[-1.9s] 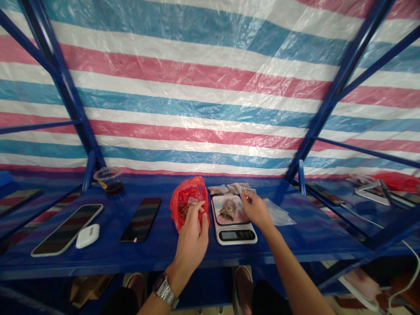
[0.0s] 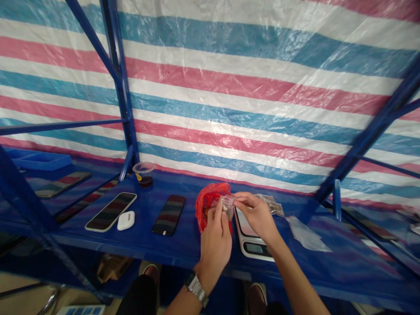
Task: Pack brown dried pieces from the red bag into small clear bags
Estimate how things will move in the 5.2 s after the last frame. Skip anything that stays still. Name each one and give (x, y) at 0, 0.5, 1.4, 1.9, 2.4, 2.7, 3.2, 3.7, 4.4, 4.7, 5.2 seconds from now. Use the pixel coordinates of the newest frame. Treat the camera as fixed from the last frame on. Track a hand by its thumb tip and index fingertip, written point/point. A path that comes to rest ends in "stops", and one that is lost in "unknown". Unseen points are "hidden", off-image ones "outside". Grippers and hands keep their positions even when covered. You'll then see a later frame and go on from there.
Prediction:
small clear bag of brown pieces: (227, 207) (255, 220) (259, 221) (258, 222) (253, 222) (237, 215) (220, 221) (220, 221) (222, 221) (223, 222) (226, 206)
left hand: (223, 214)/(222, 199) (228, 214)/(225, 199) (233, 224)/(238, 215) (238, 229)/(245, 219) (239, 228)/(246, 220) (230, 216)/(226, 210) (219, 213)/(226, 219) (218, 215)/(228, 223) (218, 217)/(226, 219) (217, 217)/(229, 224) (222, 211)/(218, 199)
right hand: (234, 202)/(232, 198) (264, 211)/(261, 209) (270, 207)/(266, 209) (263, 209)/(261, 210) (256, 210)/(254, 214) (237, 202)/(234, 201) (218, 203)/(216, 200) (218, 204)/(216, 201) (221, 206)/(218, 203) (222, 208)/(219, 204) (232, 202)/(230, 195)

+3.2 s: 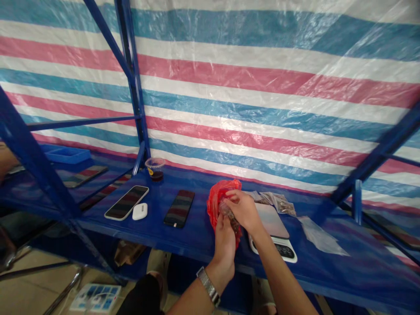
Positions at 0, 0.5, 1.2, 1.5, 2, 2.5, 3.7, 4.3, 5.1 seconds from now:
small clear bag of brown pieces: (230, 216) (230, 217) (231, 217) (232, 218) (235, 202) (252, 213) (268, 216) (268, 216) (229, 213)
left hand: (228, 209)/(235, 215) (227, 210)/(237, 219) (227, 212)/(235, 215) (226, 212)/(238, 220) (231, 206)/(227, 195) (248, 205)/(249, 207) (249, 221)/(254, 222) (259, 240)/(266, 244) (233, 208)/(236, 212)
right hand: (227, 199)/(225, 195) (227, 200)/(225, 196) (230, 202)/(227, 199) (231, 204)/(228, 200) (242, 199)/(240, 191) (260, 210)/(257, 201) (290, 211)/(283, 209) (281, 209)/(280, 205) (232, 201)/(229, 196)

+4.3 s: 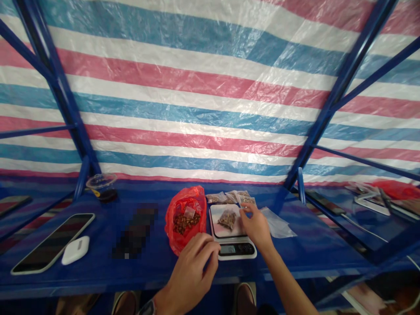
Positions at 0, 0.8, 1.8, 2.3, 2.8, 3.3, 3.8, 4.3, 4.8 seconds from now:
small clear bag of brown pieces: (228, 219) (192, 225) (194, 229) (194, 228) (195, 226) (210, 219) (224, 222) stops
left hand: (215, 252)/(223, 253) (192, 221)/(199, 221) (192, 229)/(195, 226) (191, 228)/(201, 226) (188, 224)/(199, 223) (196, 227)/(199, 212) (194, 230)/(200, 217) (192, 230)/(200, 225) (194, 231)/(201, 228)
right hand: (241, 208)/(241, 204) (193, 211)/(190, 206) (194, 215)/(194, 209) (191, 213)/(193, 208) (195, 212)/(197, 206) (220, 210)/(222, 203) (243, 211)/(242, 208) (246, 208)/(244, 209) (239, 209)/(239, 216)

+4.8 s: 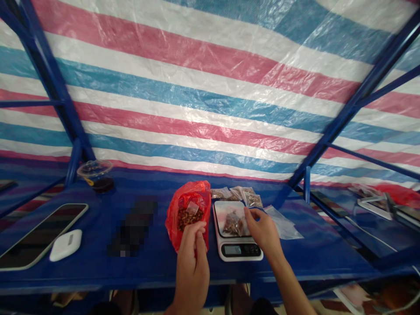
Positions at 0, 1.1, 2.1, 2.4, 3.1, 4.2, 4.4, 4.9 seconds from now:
small clear bag of brown pieces: (234, 222) (168, 226) (186, 222) (187, 221) (187, 217) (235, 223) stops
left hand: (200, 233)/(207, 228) (175, 230)/(175, 221) (185, 224)/(189, 215) (186, 224)/(189, 213) (186, 217)/(184, 201) (198, 222)/(199, 209) (198, 221)/(201, 211) (201, 222)/(207, 216)
right hand: (246, 208)/(245, 214) (204, 215)/(191, 208) (204, 217)/(189, 210) (203, 216)/(187, 211) (194, 218)/(192, 213) (260, 207)/(254, 206) (257, 207)/(252, 207) (246, 208)/(243, 210)

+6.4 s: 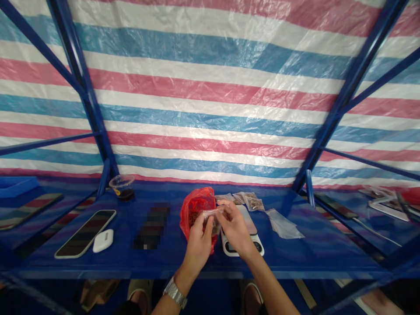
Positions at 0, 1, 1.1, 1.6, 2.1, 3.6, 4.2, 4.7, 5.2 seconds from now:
small clear bag of brown pieces: (212, 220) (242, 199) (243, 194) (239, 197) stops
small clear bag: hidden hidden hidden hidden (282, 226) (176, 226) (184, 226) (184, 219) (192, 218)
left hand: (213, 217)/(217, 214) (205, 213)/(204, 206) (204, 214)/(204, 207) (204, 214)/(209, 212) (205, 217)/(212, 217) (184, 213)/(186, 214) (190, 213)/(192, 216) (191, 213)/(192, 213) (194, 223)/(194, 214)
right hand: (215, 211)/(218, 204) (245, 192)/(249, 191) (248, 188)/(250, 189) (248, 197)/(244, 194) (276, 216)/(271, 215) (210, 217)/(196, 214) (206, 217)/(199, 214) (204, 220)/(197, 214) (201, 216)/(193, 211)

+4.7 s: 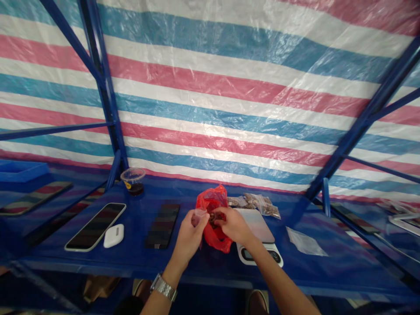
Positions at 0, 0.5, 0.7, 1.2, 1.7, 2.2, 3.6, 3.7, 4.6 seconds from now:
small clear bag: (199, 220) (207, 219) (206, 220) (199, 221) (203, 217) (203, 218) (199, 230) (195, 228) (195, 226)
left hand: (208, 214)/(207, 213) (209, 224)/(209, 214) (210, 223)/(210, 215) (205, 221)/(203, 220) (208, 219)/(208, 216) (205, 220)/(209, 218) (202, 230)/(202, 228) (202, 228)/(201, 226) (208, 226)/(201, 225)
right hand: (218, 221)/(211, 215) (218, 218)/(209, 211) (216, 221)/(201, 215) (223, 216)/(214, 210) (223, 218)/(213, 212) (221, 212)/(215, 207) (227, 225)/(215, 220) (227, 227)/(214, 222) (224, 230)/(214, 223)

